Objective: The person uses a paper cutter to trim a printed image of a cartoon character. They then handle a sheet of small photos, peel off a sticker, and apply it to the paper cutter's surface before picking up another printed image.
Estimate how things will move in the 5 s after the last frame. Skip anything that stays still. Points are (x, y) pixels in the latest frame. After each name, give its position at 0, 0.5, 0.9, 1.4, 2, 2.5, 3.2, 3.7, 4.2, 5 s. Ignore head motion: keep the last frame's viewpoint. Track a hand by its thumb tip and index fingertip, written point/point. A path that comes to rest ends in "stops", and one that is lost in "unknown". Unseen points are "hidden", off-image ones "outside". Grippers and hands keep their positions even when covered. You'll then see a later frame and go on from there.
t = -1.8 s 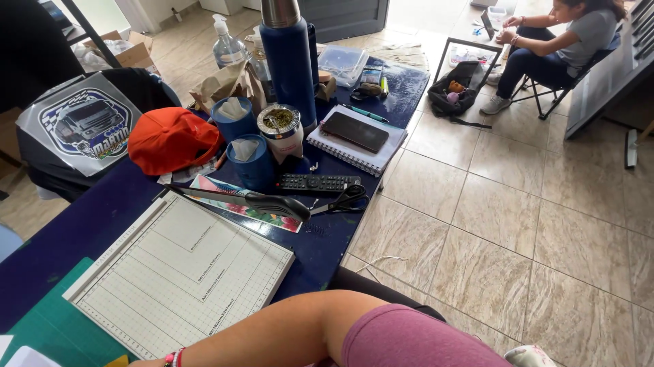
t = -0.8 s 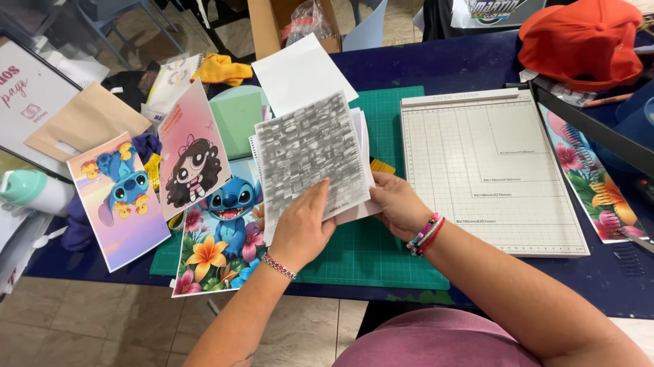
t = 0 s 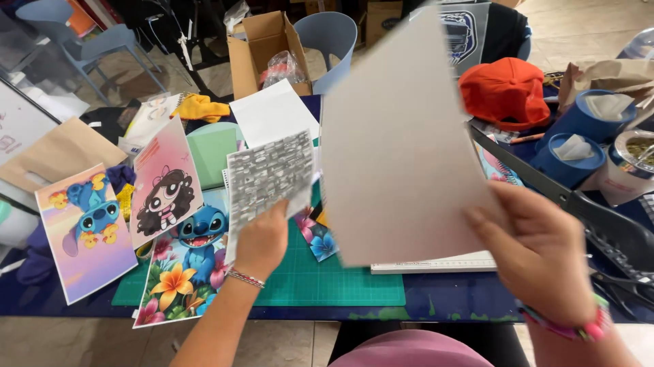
stack of notebook pages with grayscale collage top sheet: (269, 189) (285, 204) (285, 204) (285, 204) (285, 204) (285, 204) (285, 204) (270, 211) (243, 199) (264, 173)
glossy color photo-collage notebook cover: (404, 153) (336, 223) (330, 221) (377, 204) (386, 212) (422, 234) (456, 217) (442, 231) stops
black paper cutter blade arm: (560, 192) (560, 192) (533, 176) (510, 225) (513, 235) (505, 222) stops
floral sticker strip with purple Stitch ear: (317, 234) (317, 234) (317, 234) (317, 234) (317, 234) (317, 234) (317, 234) (317, 234) (317, 234) (286, 224)
left hand: (283, 216)/(288, 202) (325, 266)/(333, 241) (314, 256)/(313, 241) (374, 231)/(379, 216) (379, 232)/(390, 223) (383, 224)/(363, 205) (297, 266)/(294, 227) (309, 250)/(305, 238) (237, 234)/(211, 230) (317, 272)/(320, 271)
right hand: (467, 213)/(468, 187) (389, 316)/(367, 286) (580, 242)/(588, 213) (542, 318)/(555, 284) (523, 333)/(538, 294) (502, 300)/(541, 303) (486, 305)/(463, 258) (353, 275)/(328, 244) (305, 208)/(304, 206) (309, 171)/(312, 163)

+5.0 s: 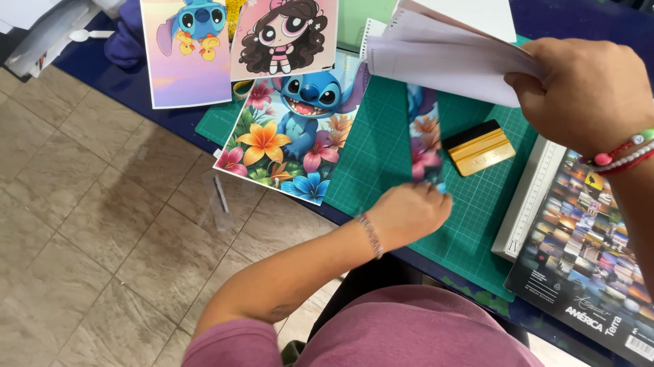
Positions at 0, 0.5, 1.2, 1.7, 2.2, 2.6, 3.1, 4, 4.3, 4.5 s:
stack of notebook pages with grayscale collage top sheet: (455, 51) (451, 73) (454, 108) stops
glossy color photo-collage notebook cover: (598, 255) (598, 255) (598, 255) (598, 255) (631, 220) outside stops
floral sticker strip with purple Stitch ear: (425, 133) (312, 257) (576, 225) (587, 256) (542, 232) (551, 218) (579, 242) (589, 201) outside outside
left hand: (432, 205)/(436, 205) (267, 312)/(265, 304) outside/(516, 345) (635, 235)/(623, 189) (577, 195)/(581, 173) (580, 190)/(580, 173) outside outside outside outside
right hand: (518, 79)/(524, 70) (486, 121)/(477, 120) (557, 237)/(551, 212) (588, 272)/(581, 258) (543, 287)/(599, 248) (629, 286)/outside (575, 279)/(597, 239) (528, 313)/(533, 305) outside outside

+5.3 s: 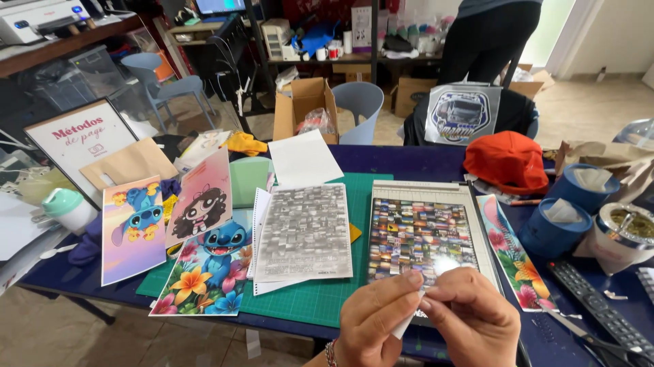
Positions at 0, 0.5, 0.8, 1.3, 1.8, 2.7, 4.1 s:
floral sticker strip with purple Stitch ear: (407, 316) (403, 326) (403, 328) (406, 328) (404, 325) (395, 347) (395, 348)
left hand: (412, 314)/(414, 296) (399, 337)/(412, 304) (399, 324)/(412, 306) (415, 320)/(417, 302) (401, 318)/(420, 299) (399, 304)/(409, 293) (386, 312)/(376, 320)
right hand: (419, 301)/(429, 294) (416, 307)/(428, 299) (415, 306)/(428, 299) (421, 302)/(432, 299) (432, 305)/(432, 300) (422, 307)/(408, 295) (414, 329)/(409, 324)

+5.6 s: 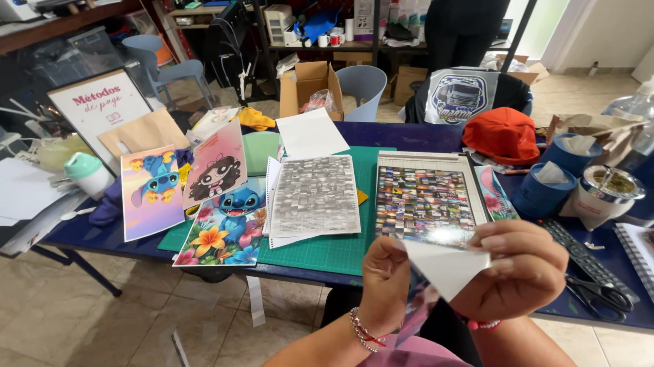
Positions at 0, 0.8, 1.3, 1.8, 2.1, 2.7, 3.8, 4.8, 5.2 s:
floral sticker strip with purple Stitch ear: (429, 285) (456, 231) (491, 199) (463, 229) (463, 227) (466, 222) stops
left hand: (415, 255)/(406, 251) (443, 276)/(465, 266) (495, 220)/(499, 231) (465, 229)/(470, 234) (463, 233)/(463, 239) (466, 231)/(472, 237) stops
right hand: (492, 261)/(498, 269) (515, 185)/(533, 197) (520, 128)/(522, 130) (460, 182)/(462, 183) stops

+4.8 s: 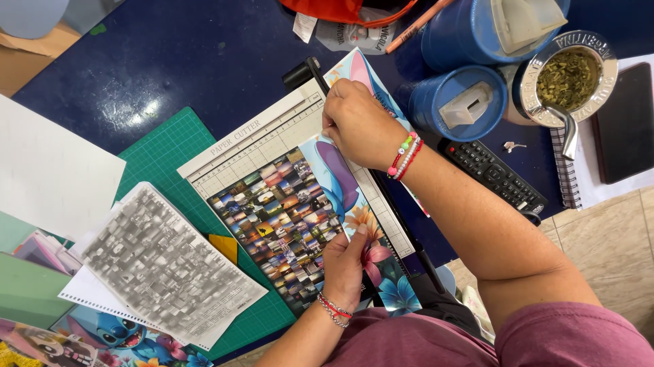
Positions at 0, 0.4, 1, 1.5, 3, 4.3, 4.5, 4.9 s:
floral sticker strip with purple Stitch ear: (362, 222) (362, 222) (366, 218) (367, 220) (376, 214) (358, 217) stops
left hand: (364, 228)/(375, 232) (367, 227)/(374, 233) (371, 223)/(367, 251) (376, 223)/(372, 250) (382, 222)/(391, 235) (379, 223)/(384, 244) (379, 223)/(373, 252) (378, 221)/(376, 248)
right hand: (331, 130)/(331, 133) (329, 132)/(330, 130) (332, 127)/(334, 126) (334, 129)/(334, 128) (335, 124)/(333, 123) (325, 148)/(299, 142) (311, 150)/(297, 140) (310, 158)/(312, 134)

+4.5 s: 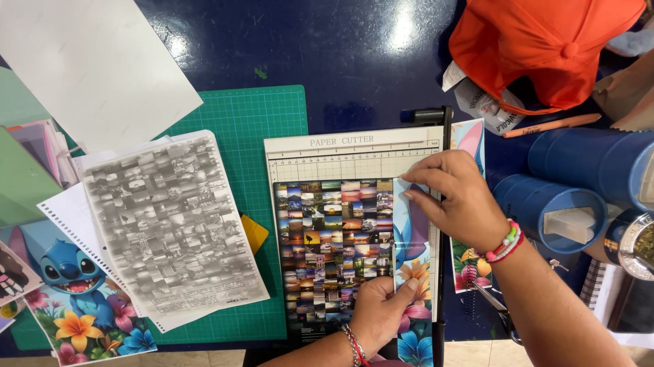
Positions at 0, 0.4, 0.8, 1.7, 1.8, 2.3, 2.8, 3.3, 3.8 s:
glossy color photo-collage notebook cover: (345, 260) (345, 260) (342, 258) (328, 252) (326, 252) (333, 251) (334, 249) (335, 251) (343, 268)
floral sticker strip with purple Stitch ear: (413, 270) (413, 271) (411, 273) (390, 265) (387, 264) (389, 265) (392, 261) (399, 280) (435, 278)
left hand: (415, 281)/(400, 308) (414, 279)/(404, 305) (411, 277)/(412, 297) (377, 301)/(369, 326) (371, 303)/(364, 328) (367, 301)/(356, 326) (372, 303)/(359, 329) (383, 310)/(377, 332) (380, 307)/(382, 272)
right hand: (408, 190)/(405, 175) (394, 194)/(413, 174) (392, 189)/(409, 173) (387, 183)/(404, 168) (388, 182)/(404, 169) (393, 185)/(406, 169) (405, 181)/(402, 164) (417, 324)/(395, 314) (448, 299)/(432, 292)

